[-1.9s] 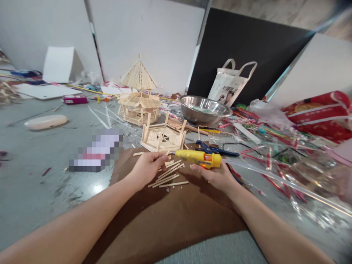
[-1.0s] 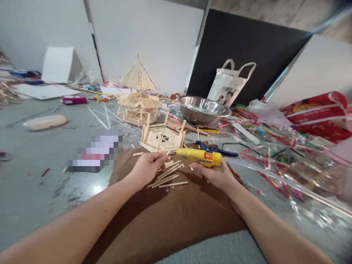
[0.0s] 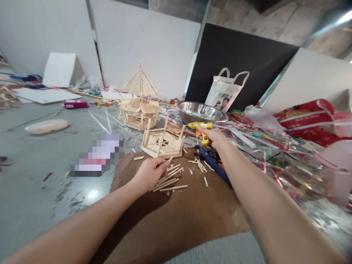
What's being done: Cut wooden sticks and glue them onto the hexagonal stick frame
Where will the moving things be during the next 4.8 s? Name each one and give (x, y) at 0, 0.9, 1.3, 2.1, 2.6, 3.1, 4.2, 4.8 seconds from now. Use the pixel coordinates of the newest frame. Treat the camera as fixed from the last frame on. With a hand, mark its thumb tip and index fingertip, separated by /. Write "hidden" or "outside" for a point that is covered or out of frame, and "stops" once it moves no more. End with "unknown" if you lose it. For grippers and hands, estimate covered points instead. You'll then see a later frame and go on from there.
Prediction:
yellow hot glue gun: (201, 129) (191, 135) stops
thin wooden stick: (169, 160) (170, 161) (171, 161) (173, 166) stops
left hand: (170, 163)/(166, 175) (171, 165)/(167, 176) (172, 165)/(168, 176) (176, 168)/(173, 179) stops
right hand: (198, 128)/(200, 131) (192, 166)/(194, 169) (189, 168)/(190, 172) (180, 162)/(181, 165) (179, 162)/(180, 165) (180, 161)/(180, 165) (177, 167)/(176, 169) (178, 166)/(177, 169)

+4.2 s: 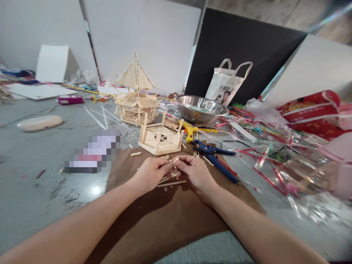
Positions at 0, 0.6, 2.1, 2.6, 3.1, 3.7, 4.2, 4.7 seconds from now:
yellow hot glue gun: (189, 129) (189, 129) (189, 129) (189, 129) (187, 128) (195, 114) (212, 138) (199, 157)
right hand: (175, 162)/(174, 164) (175, 161)/(174, 165) (185, 154)/(183, 154) (214, 145)/(215, 148) (188, 128)/(193, 132) (191, 120)/(193, 122) (203, 148)/(201, 147) (197, 162)/(199, 159)

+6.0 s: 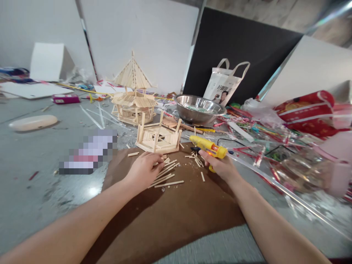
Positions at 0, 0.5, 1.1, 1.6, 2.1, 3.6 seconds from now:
yellow hot glue gun: (210, 147) (198, 155) (196, 156) stops
right hand: (201, 153)/(205, 161) (195, 160)/(199, 159) (194, 162)/(196, 158) stops

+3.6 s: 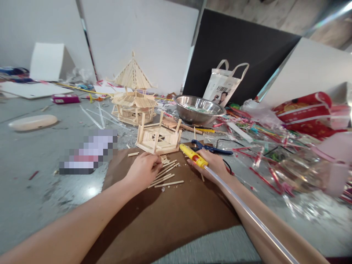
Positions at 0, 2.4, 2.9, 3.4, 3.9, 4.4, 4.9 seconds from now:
yellow hot glue gun: (194, 156) (204, 156) (205, 155) (205, 155) (203, 155) (207, 124) (181, 121)
left hand: (161, 164)/(160, 167) (167, 163)/(168, 164) (167, 164)/(168, 165) (167, 163)/(168, 163) (167, 162)/(167, 162) (166, 162)/(167, 164) (160, 160)/(162, 163)
right hand: (192, 161)/(195, 157) (202, 163)/(207, 170) (202, 162)/(208, 170) (202, 163)/(208, 170) (199, 163)/(205, 168) (204, 124)/(202, 126) (180, 118)/(182, 122)

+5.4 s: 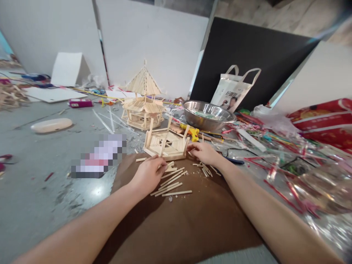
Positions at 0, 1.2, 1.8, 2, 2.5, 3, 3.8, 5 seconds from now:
left hand: (166, 166)/(167, 169) (165, 164)/(163, 167) stops
right hand: (192, 153)/(186, 152) (174, 162)/(174, 157) (172, 164)/(172, 159) stops

